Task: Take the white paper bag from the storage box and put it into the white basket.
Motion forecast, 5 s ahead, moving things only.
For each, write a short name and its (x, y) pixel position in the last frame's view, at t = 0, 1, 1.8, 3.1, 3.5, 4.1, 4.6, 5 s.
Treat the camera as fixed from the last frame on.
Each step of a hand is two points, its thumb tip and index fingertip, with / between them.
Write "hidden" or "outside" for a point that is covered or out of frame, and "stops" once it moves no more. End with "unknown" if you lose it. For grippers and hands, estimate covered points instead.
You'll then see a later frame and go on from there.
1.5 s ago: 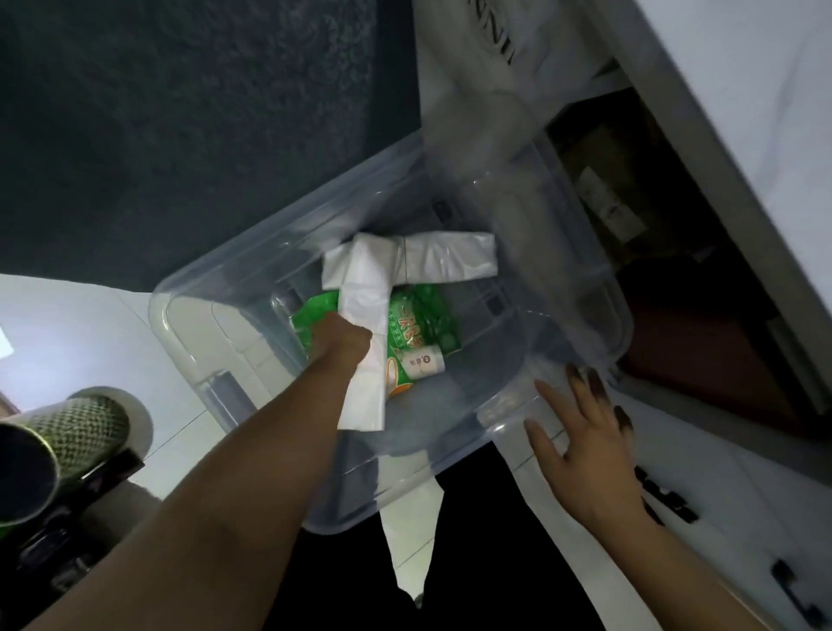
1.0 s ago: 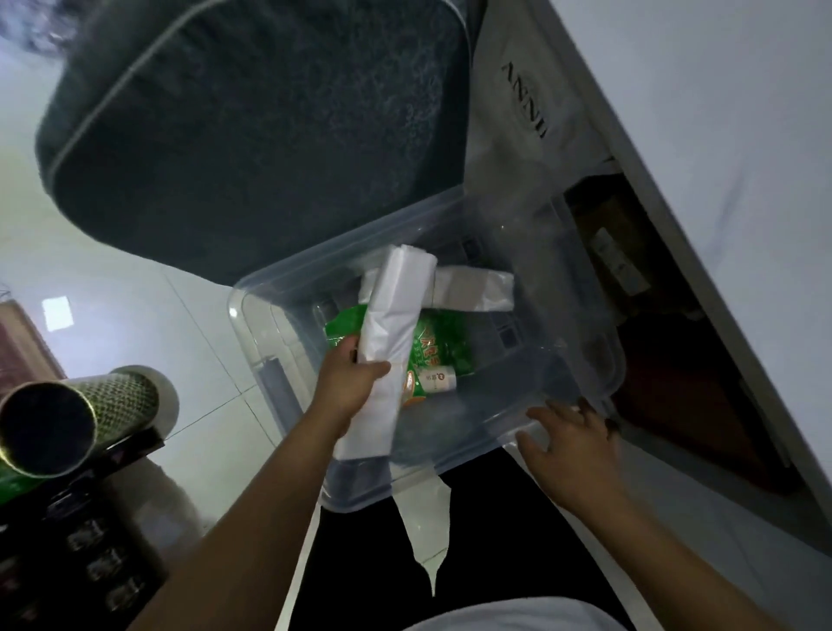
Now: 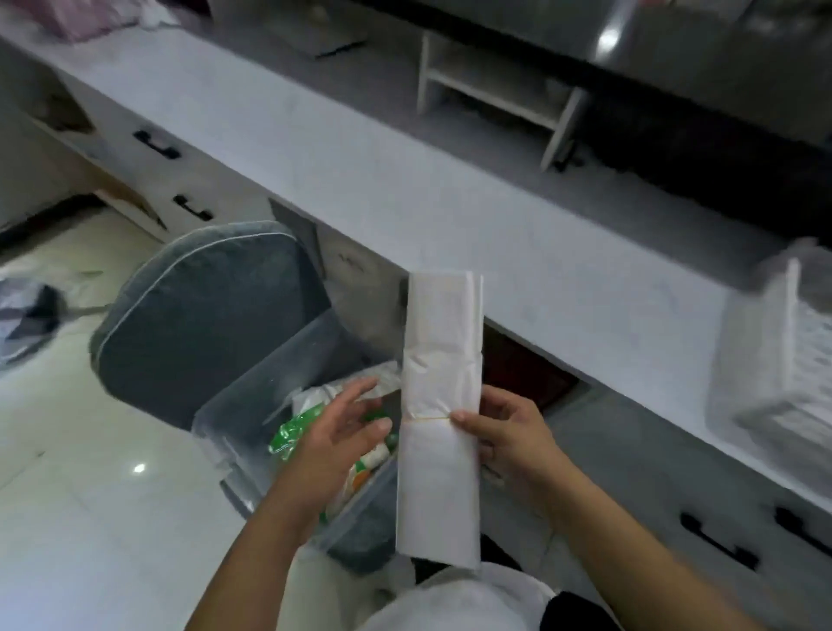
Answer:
white folded bag bundle: (441, 416) outside (788, 343) hidden hidden hidden hidden hidden
white folded bag bundle: (341, 389) (341, 389) (341, 389) (341, 389) (341, 389) (346, 395) (365, 388) (377, 394)
left hand: (396, 427)/(384, 383) (798, 408)/(772, 369) (792, 377)/(797, 335) (372, 565)/(320, 526) (338, 513)/(298, 493) (338, 513)/(308, 502) (335, 505)/(301, 493) (327, 428)/(304, 424)
right hand: (458, 421)/(454, 399) outside (830, 364)/(829, 350) (430, 501)/(430, 446) (354, 409)/(357, 395) (351, 389)/(346, 372) (364, 374)/(369, 372) (396, 397)/(391, 389)

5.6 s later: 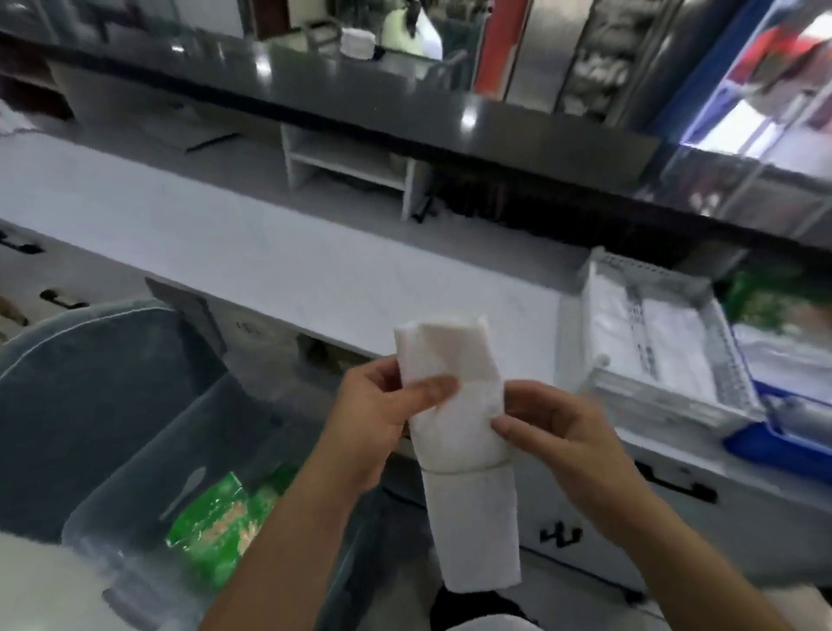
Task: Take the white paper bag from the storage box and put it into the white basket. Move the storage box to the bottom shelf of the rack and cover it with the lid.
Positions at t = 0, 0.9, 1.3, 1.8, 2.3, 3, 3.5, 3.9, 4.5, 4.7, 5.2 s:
white folded bag bundle: (460, 449) (689, 280) (672, 324) (614, 319) (610, 319) (614, 317) (614, 317) (614, 317) hidden hidden hidden
clear plastic storage box: (221, 514) (221, 514) (221, 514) (221, 514) (221, 514) (221, 514) (221, 514) (221, 514) (221, 514) (221, 514) (246, 497)
left hand: (453, 383)/(447, 364) (682, 248)/(675, 241) (668, 281)/(667, 285) (606, 331)/(598, 308) (595, 345)/(595, 309) (607, 341)/(580, 302) (466, 520)/(426, 454) (379, 578)/(326, 519) outside (164, 622)/outside (150, 582)/(108, 611)
right hand: (491, 421)/(478, 395) (727, 294)/(707, 272) (686, 325)/(679, 310) (627, 320)/(627, 314) (601, 319)/(605, 297) (629, 336)/(628, 310) (503, 495)/(508, 438) (450, 534)/(451, 473) (356, 573)/(359, 517) (329, 553)/(341, 507) (324, 535)/(348, 503)

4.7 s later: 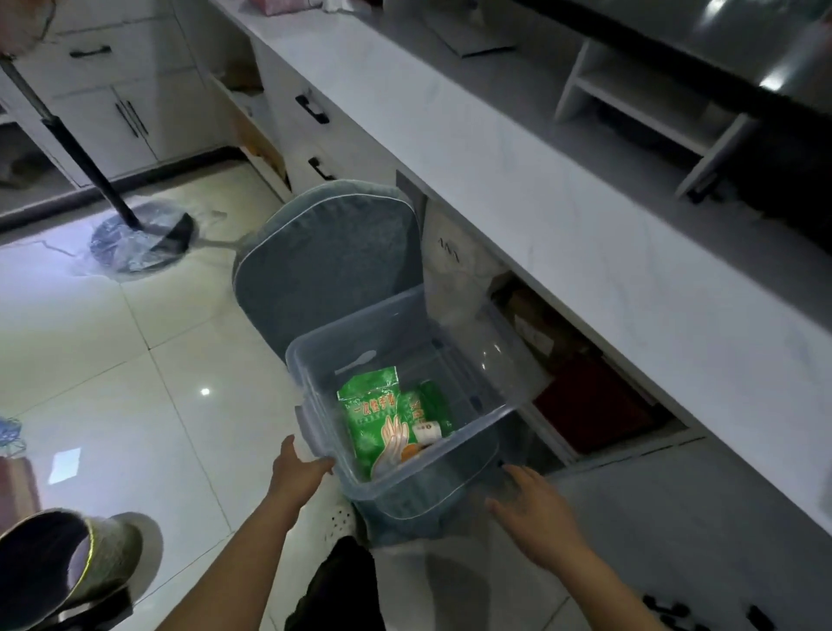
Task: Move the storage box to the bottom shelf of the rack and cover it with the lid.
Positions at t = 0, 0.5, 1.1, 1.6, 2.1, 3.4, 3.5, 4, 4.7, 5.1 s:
clear plastic storage box: (400, 393) (412, 410) (395, 422) (369, 460) (362, 489) outside outside outside outside outside
left hand: (337, 461)/(293, 437) (328, 422)/(294, 423) (308, 441)/(287, 420) (254, 483)/(244, 452) (228, 458)/(235, 430) outside outside outside outside outside
right hand: (486, 498)/(503, 462) (482, 478)/(507, 462) (480, 367)/(491, 360) (454, 375)/(470, 372) (477, 490)/(485, 480) unknown

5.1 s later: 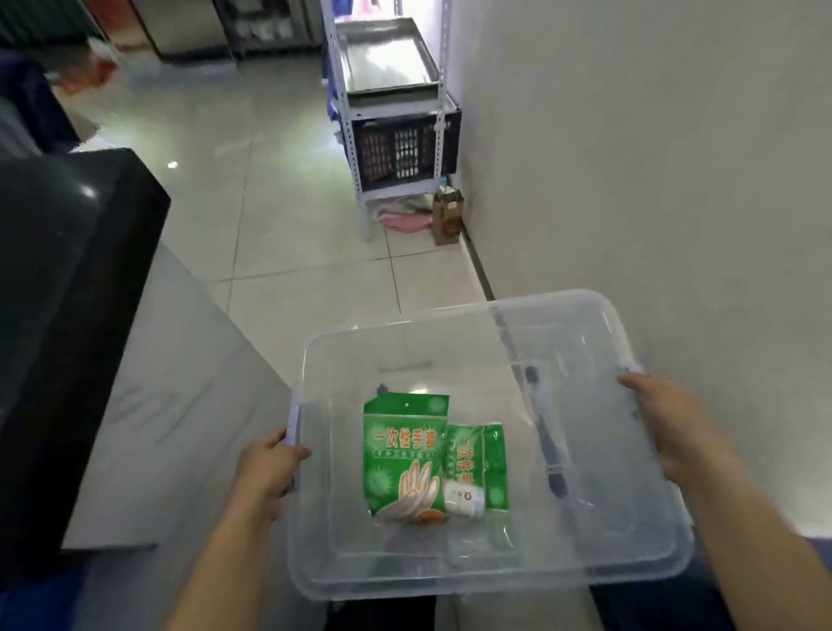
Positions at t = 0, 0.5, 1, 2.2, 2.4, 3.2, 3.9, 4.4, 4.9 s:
clear plastic storage box: (478, 449) (427, 239) (320, 140) (240, 33) (246, 32) (270, 96) (307, 150) stops
clear plastic lid: hidden hidden hidden (317, 41) (317, 41) (317, 41) (317, 41) (317, 41) (321, 88)
left hand: (308, 450)/(306, 429) (305, 243)/(293, 237) (221, 147)/(200, 148) (177, 9)/(174, 4) (190, 6)/(190, 1) (261, 71)/(272, 72) (305, 115)/(307, 120) (306, 112)/(307, 118) (332, 110)/(337, 108)
right hand: (615, 375)/(610, 377) (518, 174)/(520, 174) (369, 75)/(371, 78) (291, 15)/(299, 22) (295, 21)/(304, 26) (276, 99)/(283, 105) (315, 168)/(319, 172) (316, 150)/(322, 153) (305, 157)/(314, 157)

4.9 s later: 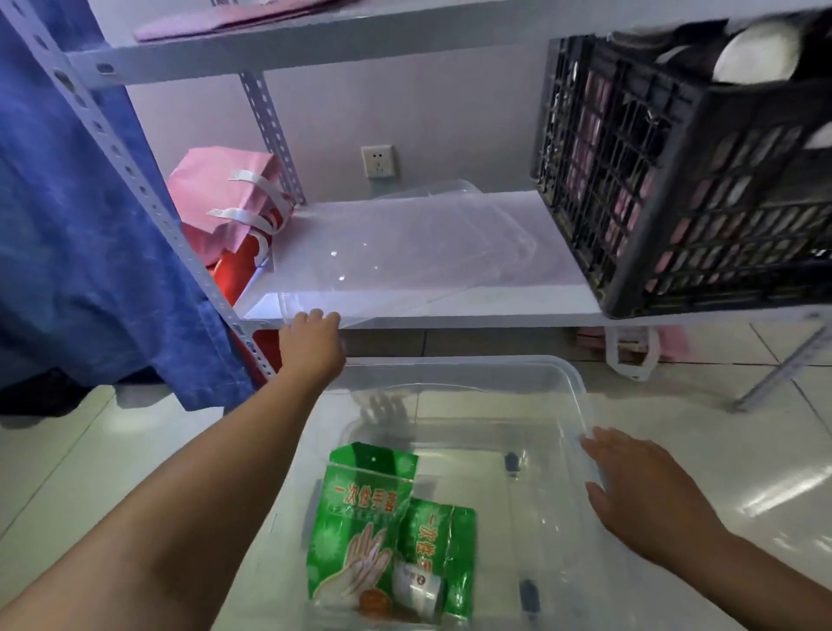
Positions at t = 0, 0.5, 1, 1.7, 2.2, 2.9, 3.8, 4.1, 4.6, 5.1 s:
clear plastic storage box: (422, 501) (422, 501) (422, 501) (422, 501) (422, 501) (421, 506) (440, 504) (417, 368) (416, 243) (417, 206)
clear plastic lid: (400, 254) (402, 238) (310, 175) (391, 513) (391, 534) (414, 549) outside (453, 297) (415, 121) (408, 102)
left hand: (339, 338)/(333, 321) (292, 317)/(306, 299) outside (269, 384)/(257, 349) (274, 462)/(272, 440) (264, 466)/(239, 461) (202, 574)/(231, 535) outside/(58, 404) (191, 256)/(182, 217) (270, 195)/(220, 147)
right hand: (587, 487)/(580, 447) (573, 465)/(576, 406) (555, 291)/(601, 271) (599, 455)/(616, 446) (593, 497)/(616, 472) (593, 489)/(606, 477) (671, 571)/(642, 497) (811, 413)/(723, 323) (632, 227)/(648, 173) (572, 155)/(592, 116)

